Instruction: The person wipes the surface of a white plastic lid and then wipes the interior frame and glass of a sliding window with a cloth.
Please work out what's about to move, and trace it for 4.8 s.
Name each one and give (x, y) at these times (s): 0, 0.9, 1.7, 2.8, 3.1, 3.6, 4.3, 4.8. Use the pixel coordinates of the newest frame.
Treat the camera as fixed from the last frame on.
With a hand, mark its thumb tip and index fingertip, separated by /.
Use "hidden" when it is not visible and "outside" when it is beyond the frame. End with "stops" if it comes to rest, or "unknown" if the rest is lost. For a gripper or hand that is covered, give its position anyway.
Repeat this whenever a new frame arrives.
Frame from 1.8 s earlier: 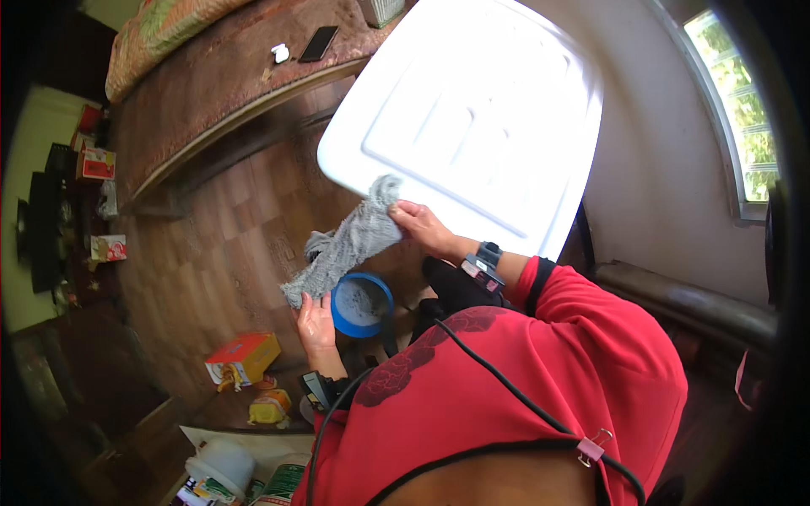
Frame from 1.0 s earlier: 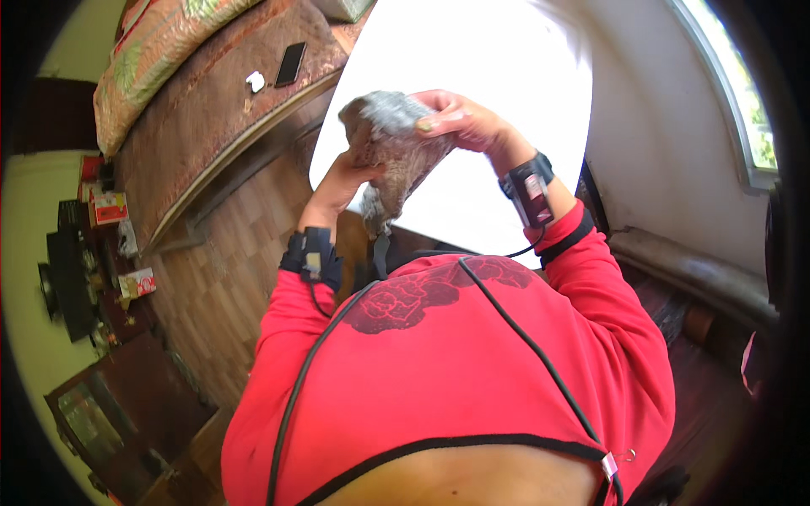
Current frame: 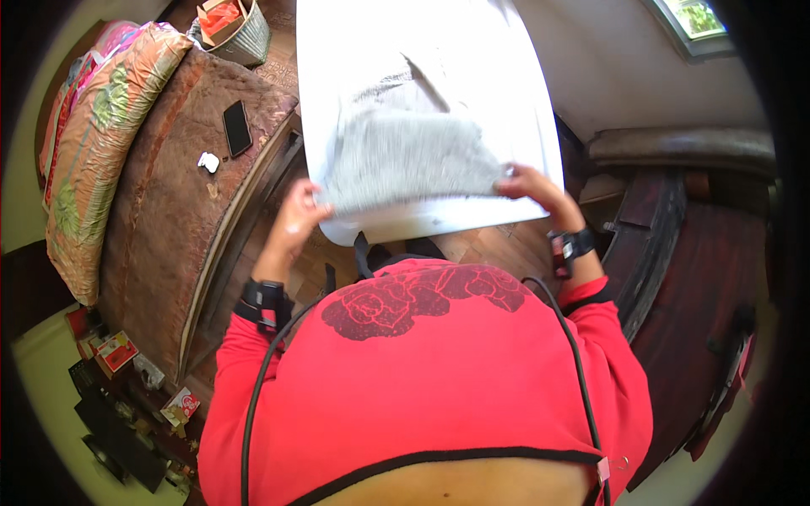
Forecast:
gray cleaning cloth: (408, 154) (365, 64) (354, 64) (385, 118) (400, 143) (408, 147) (412, 167) (490, 166)
left hand: (334, 206)/(325, 186) (326, 218)/(311, 219) (328, 217)/(316, 218) (326, 215)/(315, 217) (325, 214)/(314, 216) (321, 213)/(310, 217) (316, 213)/(304, 217) (314, 211)/(301, 216)
right hand: (496, 186)/(497, 169) (362, 61)/(363, 45) (337, 69)/(350, 48) (386, 120)/(387, 99) (396, 176)/(405, 144) (411, 179)/(415, 157) (430, 169)/(428, 149) (512, 180)/(517, 165)

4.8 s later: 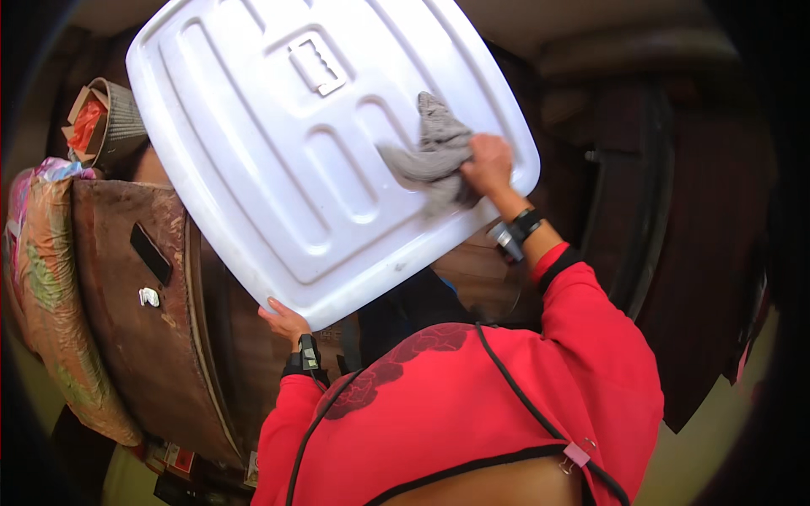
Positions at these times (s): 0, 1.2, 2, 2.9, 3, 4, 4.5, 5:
gray cleaning cloth: (437, 158) (435, 203) (391, 229) (469, 194) (461, 190) (254, 14) (234, 127) (449, 146)
white plastic storage box lid: (323, 91) (317, 82) (322, 78) (394, 64) (394, 60) (347, 41) (372, 49) (397, 71)
left hand: (268, 298)/(260, 303) (262, 292)/(254, 298) (276, 287)/(285, 284) (449, 250)/(448, 249) (429, 245)/(427, 243) (173, 208)/(179, 205) (184, 125)/(180, 132) (204, 132)/(167, 136)
right hand: (469, 165)/(469, 145) (452, 195)/(455, 174) (394, 250)/(394, 223) (473, 214)/(479, 193) (463, 210)/(470, 189) (246, 17)/(263, 6) (242, 163)/(239, 133) (425, 139)/(441, 142)

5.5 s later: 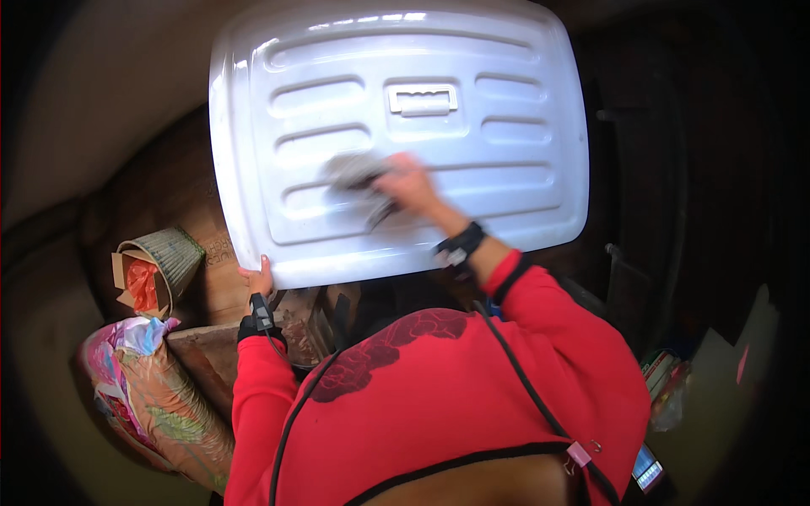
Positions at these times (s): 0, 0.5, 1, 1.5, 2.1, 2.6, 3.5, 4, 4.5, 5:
gray cleaning cloth: (364, 181) (338, 178) (484, 128) (554, 165) (534, 179) (350, 230) (401, 211) (468, 233) (543, 229) (525, 102)
white plastic storage box lid: (411, 116) (402, 122) (391, 124) (387, 123) (392, 119) (394, 116) (392, 114) (392, 115) (393, 115) (406, 119)
left hand: (265, 256)/(237, 265) (261, 259)/(229, 265) (250, 263)/(225, 266) (246, 259)/(227, 272) (253, 257)/(227, 260) (256, 252)/(223, 259) (251, 250)/(230, 262) (253, 250)/(224, 263) (255, 254)/(223, 258) (367, 201)/(351, 151)
right hand: (380, 185)/(383, 168) (333, 187)/(329, 166) (477, 133)/(487, 131) (529, 170)/(544, 167) (538, 167)/(553, 161) (367, 201)/(361, 182) (405, 193)/(413, 171) (464, 240)/(478, 237) (547, 230)/(558, 223) (525, 113)/(534, 101)

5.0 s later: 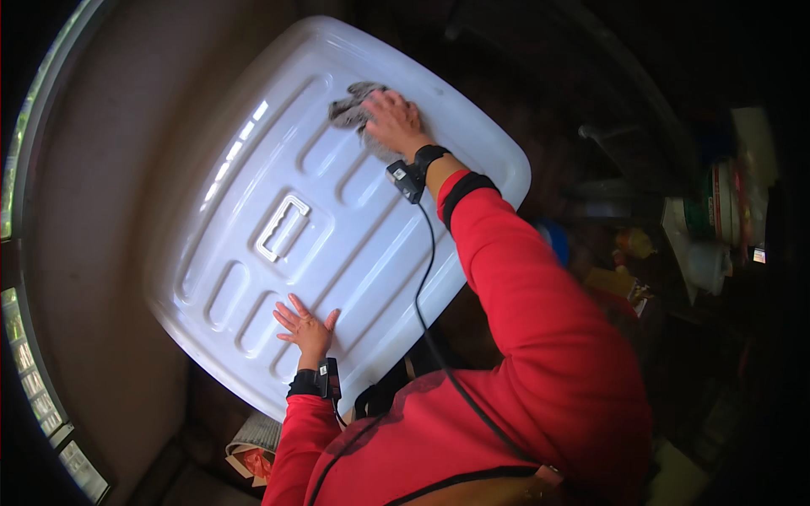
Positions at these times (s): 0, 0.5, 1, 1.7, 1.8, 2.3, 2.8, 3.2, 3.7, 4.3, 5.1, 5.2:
gray cleaning cloth: (364, 114) (469, 232) (484, 179) (478, 197) (447, 235) (318, 149) (231, 377) (254, 366) (330, 399) (299, 390) (237, 304) (231, 323)
right hand: (374, 123)/(371, 104) (452, 231)/(467, 219) (485, 186)/(492, 173) (473, 198)/(484, 179) (444, 239)/(455, 219) (304, 159)/(302, 140) (253, 379)/(241, 380) (242, 365)/(231, 358) (351, 408)/(341, 408) (310, 393)/(296, 382) (251, 306)/(233, 298) (247, 330)/(230, 322)

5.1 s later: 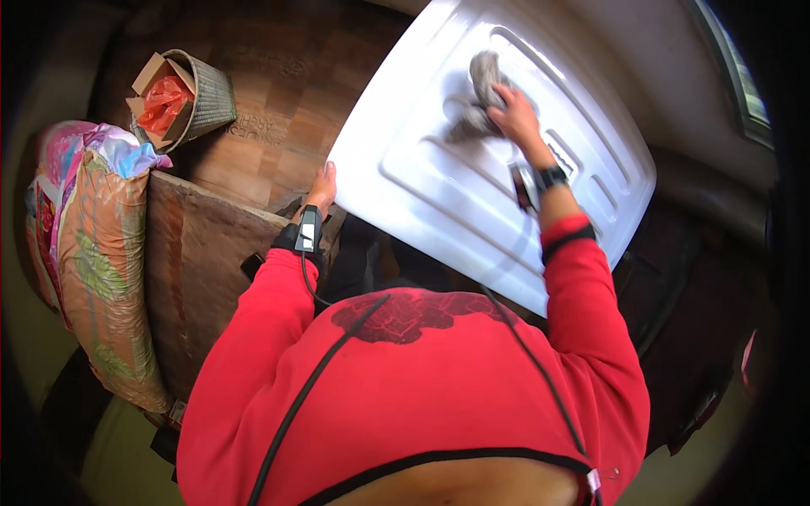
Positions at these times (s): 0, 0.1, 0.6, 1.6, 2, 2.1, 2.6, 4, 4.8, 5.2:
gray cleaning cloth: (483, 99) (453, 82) (488, 184) (445, 128) (460, 107) (409, 99) (439, 114) (440, 214) (497, 224) (577, 357)
white plastic storage box lid: (525, 154) (522, 156) (526, 157) (529, 161) (526, 163) (524, 162) (523, 163) (515, 162) (499, 142) (506, 148)
left hand: (326, 161)/(326, 169) (325, 162)/(324, 168) (333, 164)/(333, 173) (327, 170)/(324, 173) (323, 169)/(319, 171) (320, 167)/(318, 170) (313, 167)/(312, 170) (298, 150)/(291, 157) (286, 139)/(275, 151) (300, 154)/(277, 149)
right hand: (486, 118)/(487, 94) (447, 101)/(451, 79) (486, 185)/(486, 167) (432, 136)/(440, 125) (439, 110)/(454, 105) (401, 121)/(410, 108) (432, 111)/(445, 107) (426, 237)/(435, 223) (503, 222)/(513, 218) (581, 352)/(586, 355)

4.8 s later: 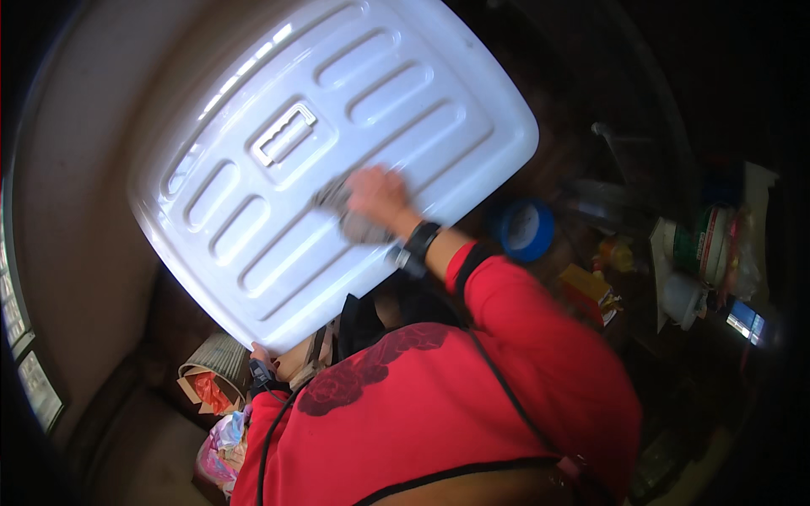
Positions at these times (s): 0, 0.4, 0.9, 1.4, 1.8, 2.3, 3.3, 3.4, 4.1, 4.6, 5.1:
gray cleaning cloth: (354, 209) (592, 140) (476, 156) (365, 180) (484, 89) (448, 116) (506, 135) (508, 139) (461, 53) (504, 168) (436, 265)
left hand: (250, 339)/(261, 345) (261, 338)/(257, 347) (318, 257)/(285, 231) (324, 260)/(289, 233) (330, 259)/(293, 231) unknown
right hand: (355, 200)/(356, 184) (586, 130)/(596, 122) (488, 171)/(489, 157) (361, 193)/(354, 181) (481, 95)/(489, 87) (456, 135)/(460, 119) (506, 140)/(510, 125) (513, 149)/(516, 135) (467, 69)/(475, 59) (501, 171)/(517, 166) (435, 241)/(432, 240)

